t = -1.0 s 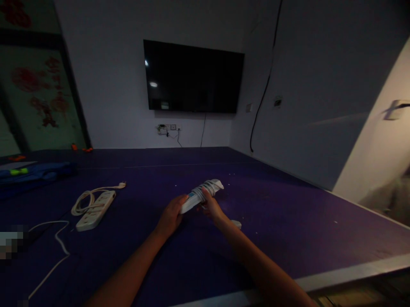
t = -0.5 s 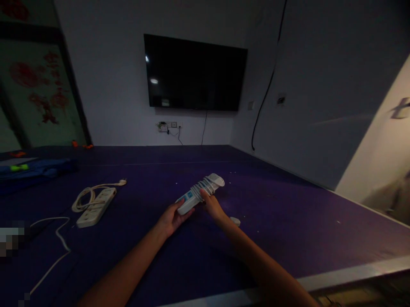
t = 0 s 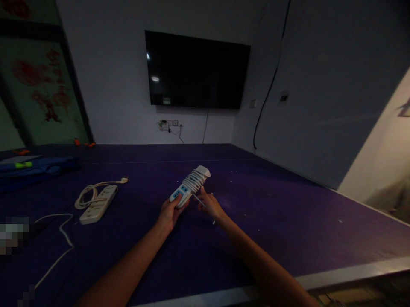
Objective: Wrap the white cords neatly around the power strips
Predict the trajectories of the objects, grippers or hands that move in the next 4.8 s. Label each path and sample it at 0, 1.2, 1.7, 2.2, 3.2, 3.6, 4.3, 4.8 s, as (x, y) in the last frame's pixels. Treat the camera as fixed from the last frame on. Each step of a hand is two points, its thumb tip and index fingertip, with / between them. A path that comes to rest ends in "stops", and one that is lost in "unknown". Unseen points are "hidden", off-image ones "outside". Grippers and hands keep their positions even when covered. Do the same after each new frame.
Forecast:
white power strip with blue markings and wrapped cord: (190, 186) (202, 190) (203, 191) (232, 186) (236, 186) stops
left hand: (182, 195)/(182, 194) (187, 209)/(192, 198) (189, 210)/(195, 198) (194, 211)/(192, 194) stops

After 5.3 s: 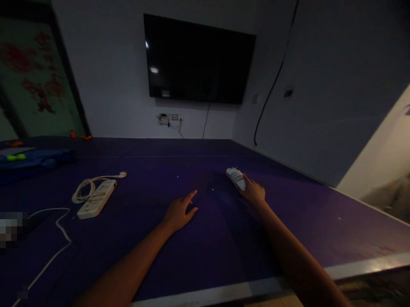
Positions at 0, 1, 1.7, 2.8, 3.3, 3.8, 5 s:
off-white power strip with looped cord: (98, 198) (98, 198) (98, 198) (98, 198) (107, 192) (114, 187) (184, 207)
left hand: (196, 209)/(196, 191) (196, 210)/(197, 192) (196, 209)/(196, 192) (172, 186)/(168, 177) unknown
right hand: (238, 187)/(244, 175) (239, 186)/(245, 176) (238, 187)/(245, 174) (197, 190)/(196, 183) (201, 190)/(200, 187) (202, 191)/(200, 187) (214, 188)/(208, 184)

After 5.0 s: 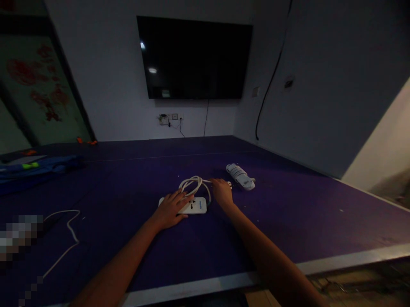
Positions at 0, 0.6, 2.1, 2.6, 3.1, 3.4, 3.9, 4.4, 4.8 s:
left hand: (186, 216)/(193, 197) (184, 207)/(181, 187) (176, 192)/(179, 198) (171, 188)/(176, 193) (169, 187)/(176, 189) (173, 188)/(171, 185) (181, 193)/(181, 197) (188, 201)/(184, 194) (183, 195)/(177, 200)
right hand: (213, 186)/(208, 182) (213, 191)/(208, 189) (203, 189)/(203, 180) (199, 188)/(202, 181) (190, 196)/(192, 190) (189, 198)/(191, 191) (198, 182)/(197, 183) (215, 176)/(213, 182) (213, 176)/(212, 183)

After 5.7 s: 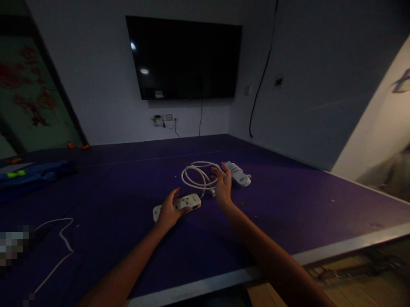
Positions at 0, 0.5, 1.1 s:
off-white power strip with looped cord: (177, 206) (177, 206) (171, 188)
left hand: (189, 207)/(180, 189) (187, 212)/(180, 193) (173, 192)/(167, 184)
right hand: (220, 171)/(222, 164) (215, 173)/(215, 169) (209, 182)/(213, 167)

